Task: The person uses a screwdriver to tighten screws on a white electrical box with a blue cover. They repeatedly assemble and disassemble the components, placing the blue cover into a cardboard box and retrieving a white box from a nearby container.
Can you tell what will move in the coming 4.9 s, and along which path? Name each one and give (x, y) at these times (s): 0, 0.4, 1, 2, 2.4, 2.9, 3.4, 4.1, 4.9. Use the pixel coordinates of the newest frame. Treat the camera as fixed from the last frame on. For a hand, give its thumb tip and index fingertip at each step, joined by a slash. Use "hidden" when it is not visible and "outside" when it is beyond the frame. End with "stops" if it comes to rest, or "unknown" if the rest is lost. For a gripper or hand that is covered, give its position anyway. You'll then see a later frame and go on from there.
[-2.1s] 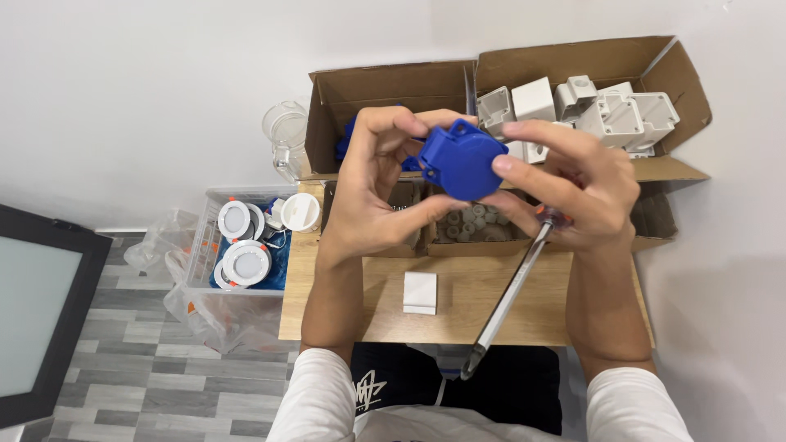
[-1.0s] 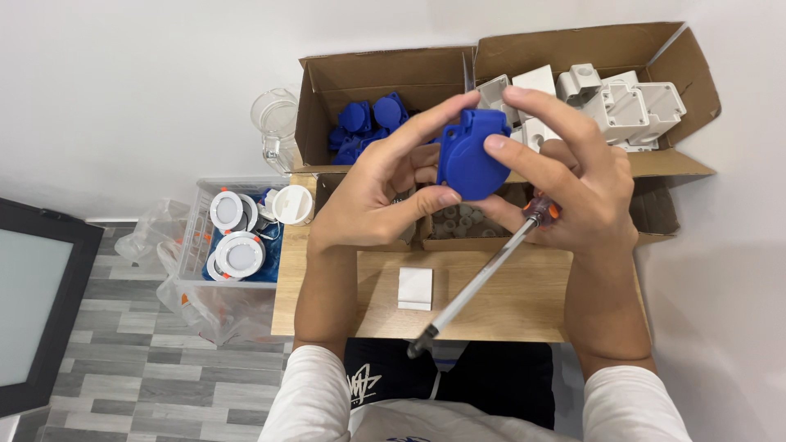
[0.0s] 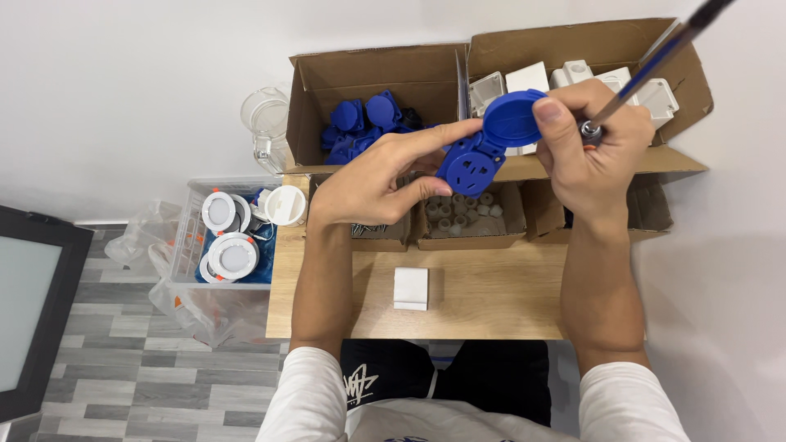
blue flip-lid socket cover: (479, 155) (479, 154) (474, 155) (468, 138) (439, 140) (340, 115) (346, 117) stops
orange-handled screwdriver: (604, 115) (602, 121) (556, 172) (521, 156) (497, 151) (391, 252) (387, 305) (409, 289) (652, 189)
empty white junction box: (410, 289) (410, 289) (410, 289) (410, 289) (410, 289) (410, 289) (402, 302) (402, 276) (468, 165)
left hand: (454, 184)/(479, 122) (459, 185)/(477, 114) (456, 197)/(466, 106) (454, 169)/(464, 103) (450, 152)/(466, 95) (356, 125)/(358, 97) (318, 96)/(320, 75) (314, 99)/(315, 81) (449, 175)/(460, 115)
right hand: (548, 101)/(538, 118) (544, 115)/(528, 113) (470, 196)/(504, 121) (470, 166)/(482, 101) (453, 162)/(462, 121) (411, 269)/(408, 267) (414, 320)/(423, 304) (432, 310)/(444, 294) (557, 232)/(535, 223)

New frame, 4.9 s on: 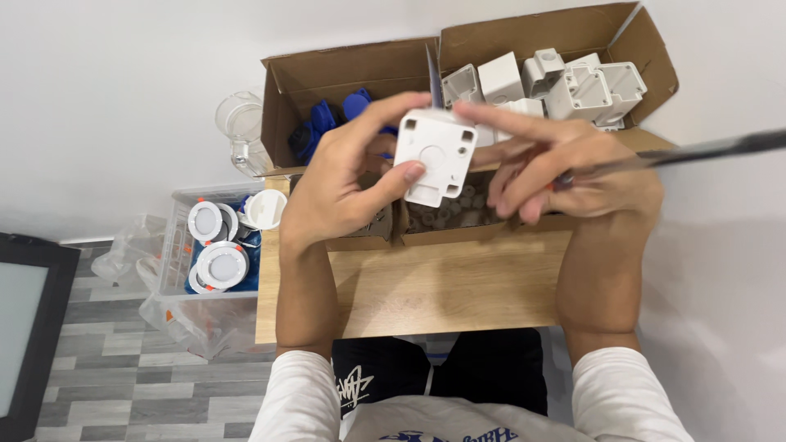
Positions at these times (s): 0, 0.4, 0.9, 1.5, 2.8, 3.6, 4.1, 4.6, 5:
orange-handled screwdriver: (614, 167) (585, 111) (572, 124) (557, 123) (510, 79) (490, 128) (305, 287) (400, 287) (463, 281)
empty white junction box: (435, 155) (413, 159) (450, 144) (437, 126) (476, 122) (444, 134) hidden hidden hidden
white electrical box with blue cover: hidden hidden hidden hidden hidden (226, 216) (226, 216) (249, 203) (251, 209)
left hand: (418, 165)/(425, 105) (393, 180)/(391, 117) (412, 163)/(408, 97) (423, 189)/(400, 86) (357, 107)/(352, 63) (150, 253)/(152, 245) (217, 238)/(210, 232) (265, 207)/(242, 198) (261, 206)/(241, 199)
right hand: (527, 215)/(506, 209) (544, 125)/(502, 97) (462, 188)/(480, 100) (460, 190)/(470, 96) (476, 104)/(506, 91) (474, 149)/(467, 120) (321, 289)/(311, 279) (412, 287)/(408, 280) (470, 283)/(472, 274)

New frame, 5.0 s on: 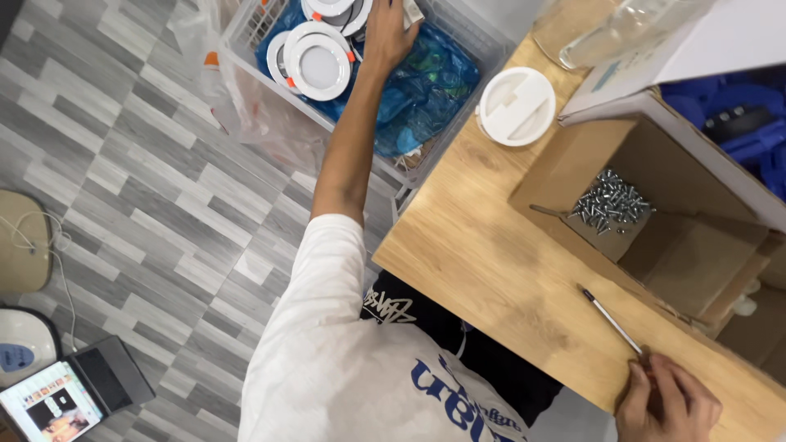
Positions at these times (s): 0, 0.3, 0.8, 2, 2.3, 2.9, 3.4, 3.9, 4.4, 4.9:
orange-handled screwdriver: (636, 349) (640, 333) (632, 313) (700, 426) stops
white electrical box with blue cover: (408, 12) (406, 37) (458, 241) (613, 405) (601, 395) (608, 405) (605, 390) (602, 392) (613, 403) (608, 392)
small white plastic threaded cap: hidden hidden (434, 212) (609, 396) (612, 398) (619, 404) (607, 385) (606, 391) (612, 399) (605, 387)
left hand: (418, 14)/outside (410, 28)/(395, 9) (456, 226)/(438, 190) (596, 406)/(622, 389) (595, 403)/(626, 387) (594, 403)/(627, 378) (588, 394)/(620, 363) (590, 405)/(624, 376) (594, 405)/(625, 371) (595, 406)/(628, 370)
right hand: (638, 353)/(656, 353) (648, 344)/(659, 344) (645, 345)/(662, 342) outside (596, 388)/(607, 381) (605, 405)/(607, 396) (592, 397)/(607, 380) (594, 405)/(599, 389) (597, 414)/(597, 393) (595, 401)/(597, 390)

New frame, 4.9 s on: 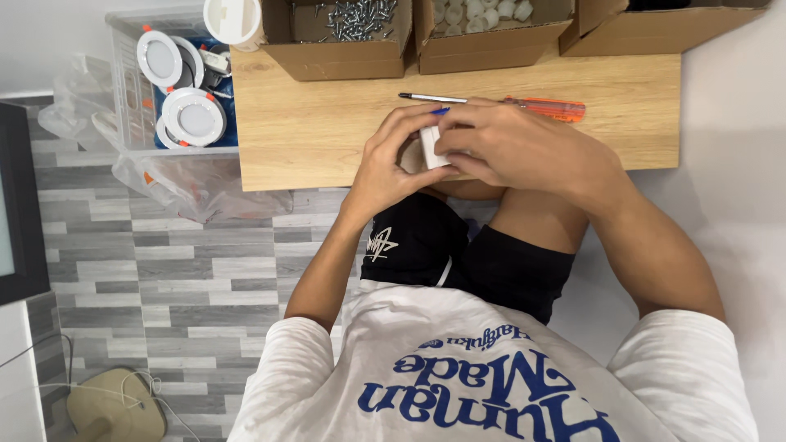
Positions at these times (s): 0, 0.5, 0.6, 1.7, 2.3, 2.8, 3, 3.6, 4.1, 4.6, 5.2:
orange-handled screwdriver: (506, 104) (506, 104) (506, 104) (506, 104) (506, 104) (506, 104) (506, 104) (506, 104) (520, 106) (560, 148) (547, 154)
white electrical box with blue cover: (435, 144) (433, 145) (433, 146) (431, 147) (443, 144) (442, 142) (442, 143) (416, 126) stops
small white plastic threaded cap: (448, 148) (448, 147) (449, 148) hidden (456, 130) (511, 42) (519, 15) hidden hidden hidden hidden
left hand: (457, 169)/(441, 117) (455, 168)/(440, 118) (456, 170)/(441, 117) (452, 171)/(439, 120) (454, 172)/(441, 119) (448, 173)/(438, 118) (463, 173)/(441, 111) (407, 152)/(431, 109) (445, 143)/(439, 104) (446, 144)/(436, 100) (446, 143)/(434, 100)
right hand: (453, 165)/(446, 154) (449, 165)/(444, 148) (449, 163)/(444, 151) (446, 163)/(443, 147) (468, 146)/(446, 137) (481, 73)/(514, 43) (488, 44)/(525, 18) (550, 40)/(563, 33) (545, 119)/(560, 104) (615, 153)/(627, 148) (598, 156)/(609, 151)

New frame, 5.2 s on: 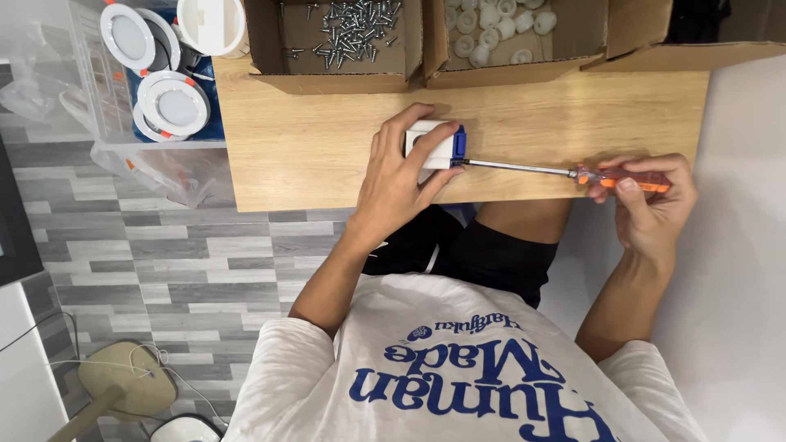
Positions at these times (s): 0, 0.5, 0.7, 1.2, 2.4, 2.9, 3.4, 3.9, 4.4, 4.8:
orange-handled screwdriver: (569, 173) (569, 174) (571, 176) (570, 169) (573, 165) (574, 166) (573, 166) (577, 169) stops
right hand: (623, 179)/(634, 171) (623, 180)/(633, 171) (633, 178)/(625, 172) (612, 180)/(623, 166) (617, 168)/(623, 156) (627, 151)/(612, 156) (619, 164)/(616, 144) (609, 187)/(643, 147) (615, 187)/(647, 164) (617, 188)/(644, 167)

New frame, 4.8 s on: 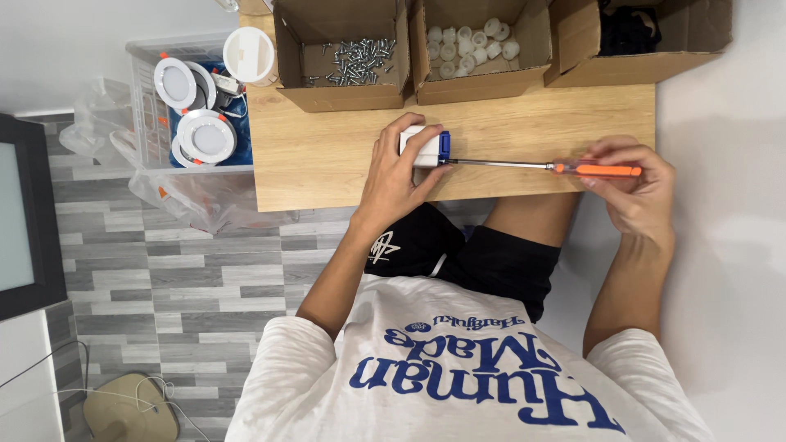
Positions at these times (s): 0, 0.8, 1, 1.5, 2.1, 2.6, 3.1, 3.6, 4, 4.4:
orange-handled screwdriver: (548, 166) (558, 174) (565, 168) (575, 166) (560, 172) (546, 173) stops
white electrical box with blue cover: (425, 146) (423, 144) (423, 155) (421, 152) (422, 157) (427, 161) stops
left hand: (450, 166)/(439, 128) (452, 171)/(455, 162) (413, 137)/(428, 138) (438, 176)/(441, 144) (431, 147)/(439, 129) (453, 181)/(446, 141) (451, 183)/(445, 155) stops
right hand: (582, 183)/(601, 163) (600, 189)/(612, 175) (608, 184)/(619, 171) (624, 178)/(636, 167) (616, 173)/(622, 171) (596, 171)/(602, 168) (591, 162)/(585, 179) (579, 184)/(588, 169) (586, 165)/(568, 166) (577, 181)/(582, 163)

